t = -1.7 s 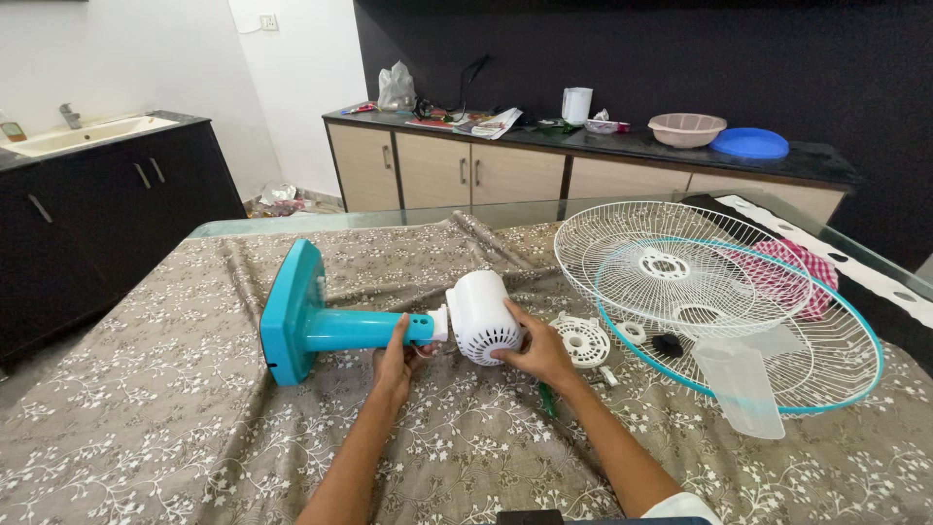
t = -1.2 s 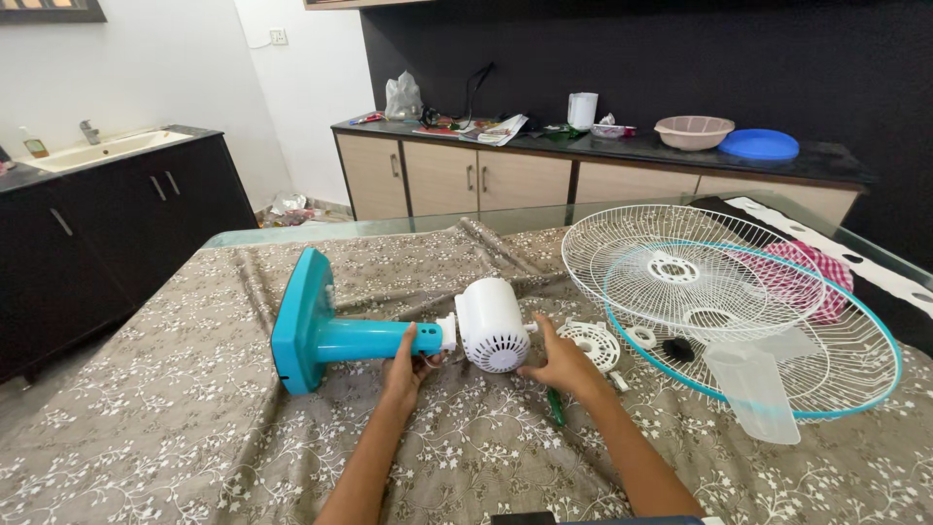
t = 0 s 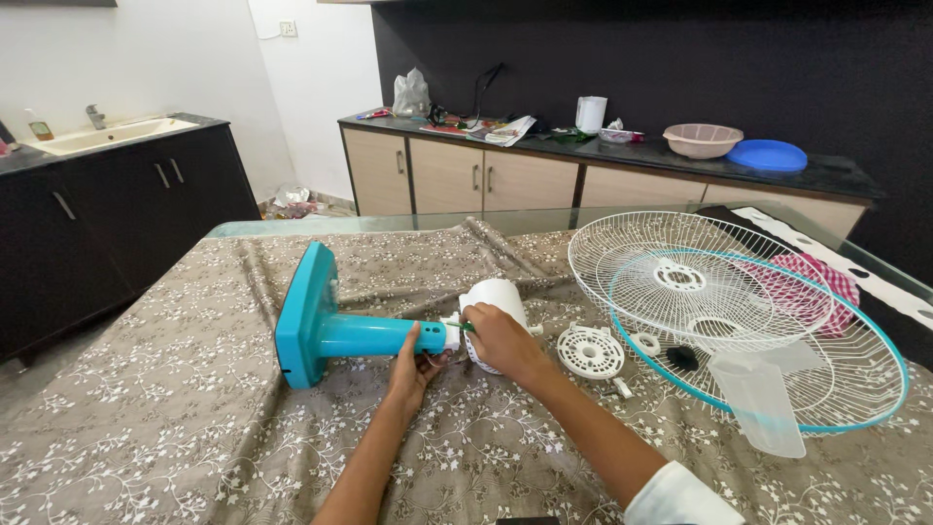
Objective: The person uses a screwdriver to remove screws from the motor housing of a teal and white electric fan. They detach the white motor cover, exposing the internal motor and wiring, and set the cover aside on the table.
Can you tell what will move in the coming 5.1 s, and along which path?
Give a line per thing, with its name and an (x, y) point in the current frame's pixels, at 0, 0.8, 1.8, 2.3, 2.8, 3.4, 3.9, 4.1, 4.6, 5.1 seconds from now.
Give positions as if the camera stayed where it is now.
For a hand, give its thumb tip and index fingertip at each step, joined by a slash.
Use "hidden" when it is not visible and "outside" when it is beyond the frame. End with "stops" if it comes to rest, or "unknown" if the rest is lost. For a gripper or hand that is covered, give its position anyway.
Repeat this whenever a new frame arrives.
green-handled screwdriver: (465, 325) (462, 319) (464, 315) (466, 315) (465, 313) (455, 318) (452, 319) (449, 319) (456, 322) (445, 321)
right hand: (469, 335)/(466, 322) (462, 327)/(457, 317) (459, 319)/(463, 318) (460, 319)/(464, 317) (459, 320)/(461, 318) (453, 329)/(454, 319) (454, 330)/(448, 326) (453, 329)/(450, 330) (452, 319)/(465, 316) (448, 330)/(446, 320)

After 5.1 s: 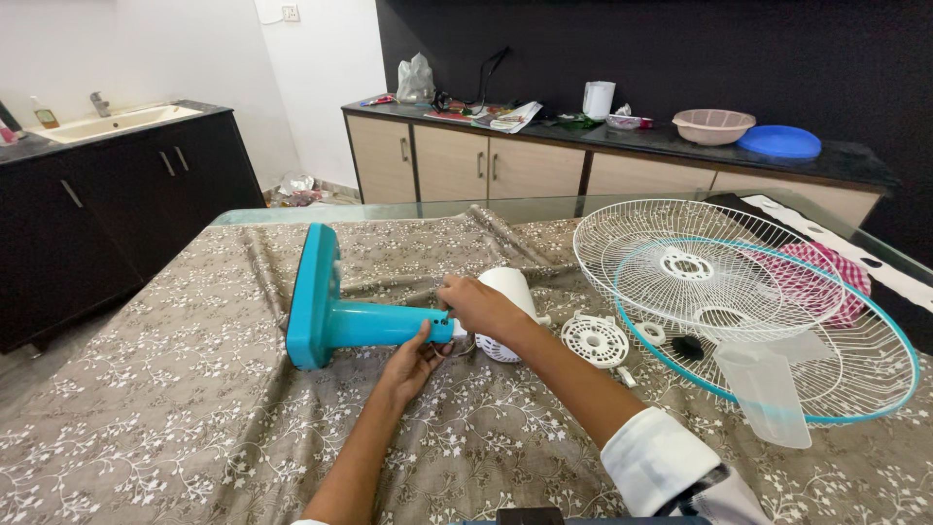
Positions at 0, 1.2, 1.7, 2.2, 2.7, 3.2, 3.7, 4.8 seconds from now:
right hand: (452, 317)/(450, 307) (453, 315)/(453, 305) (451, 299)/(469, 292) (447, 315)/(448, 304) (438, 305)/(460, 297) (452, 310)/(449, 301) (427, 304)/(438, 290) (430, 309)/(445, 292)

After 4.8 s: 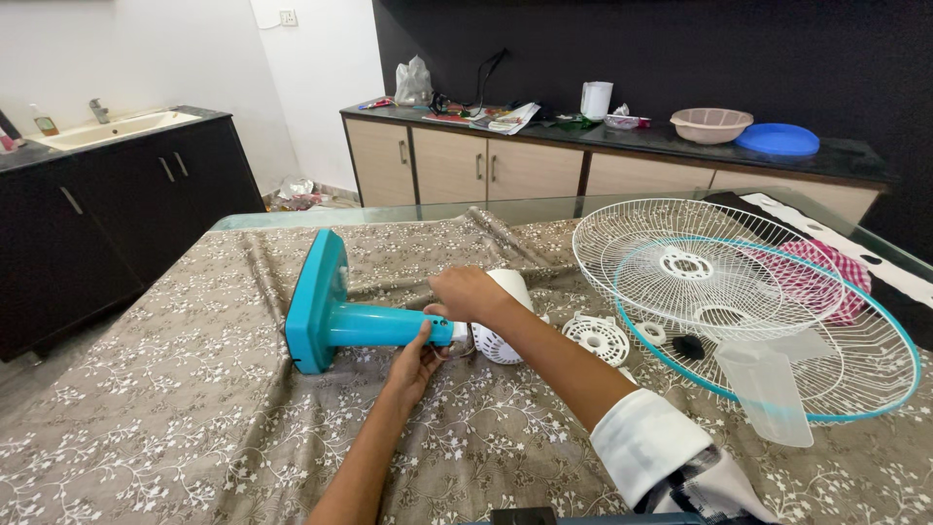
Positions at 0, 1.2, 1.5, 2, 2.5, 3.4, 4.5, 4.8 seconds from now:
right hand: (430, 312)/(445, 295) (440, 304)/(459, 291) (447, 307)/(453, 294) (445, 316)/(444, 298) (453, 307)/(458, 297) (442, 307)/(458, 295) (444, 308)/(457, 298) (460, 312)/(447, 309)

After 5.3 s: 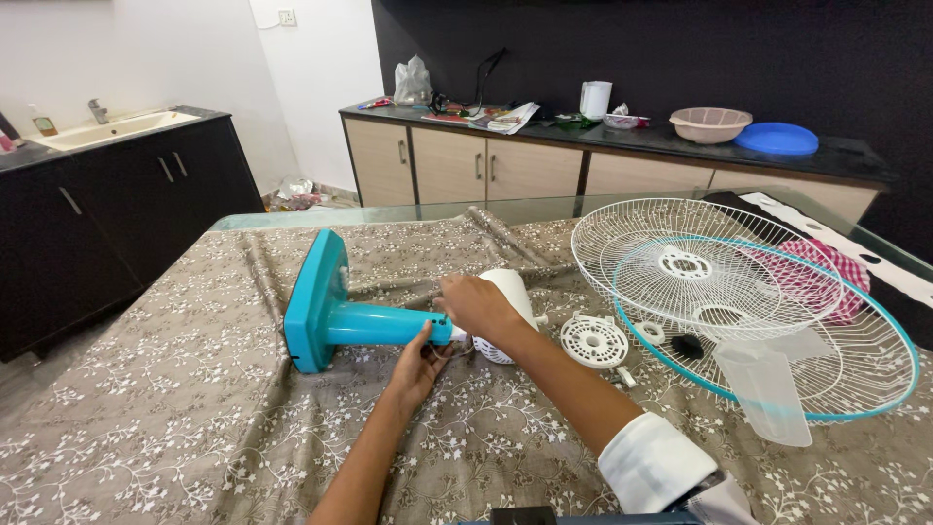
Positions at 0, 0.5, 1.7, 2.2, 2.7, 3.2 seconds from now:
green-handled screwdriver: (448, 309) (447, 309) (505, 415) stops
left hand: (427, 322)/(436, 328) (427, 322)/(437, 330) (428, 322)/(438, 331) (426, 321)/(443, 331) (427, 323)/(441, 331) (423, 326)/(436, 348)
right hand: (436, 307)/(449, 297) (459, 314)/(445, 312) (465, 345)/(468, 338) (454, 332)/(451, 319) (446, 327)/(447, 319) (446, 298)/(453, 298)

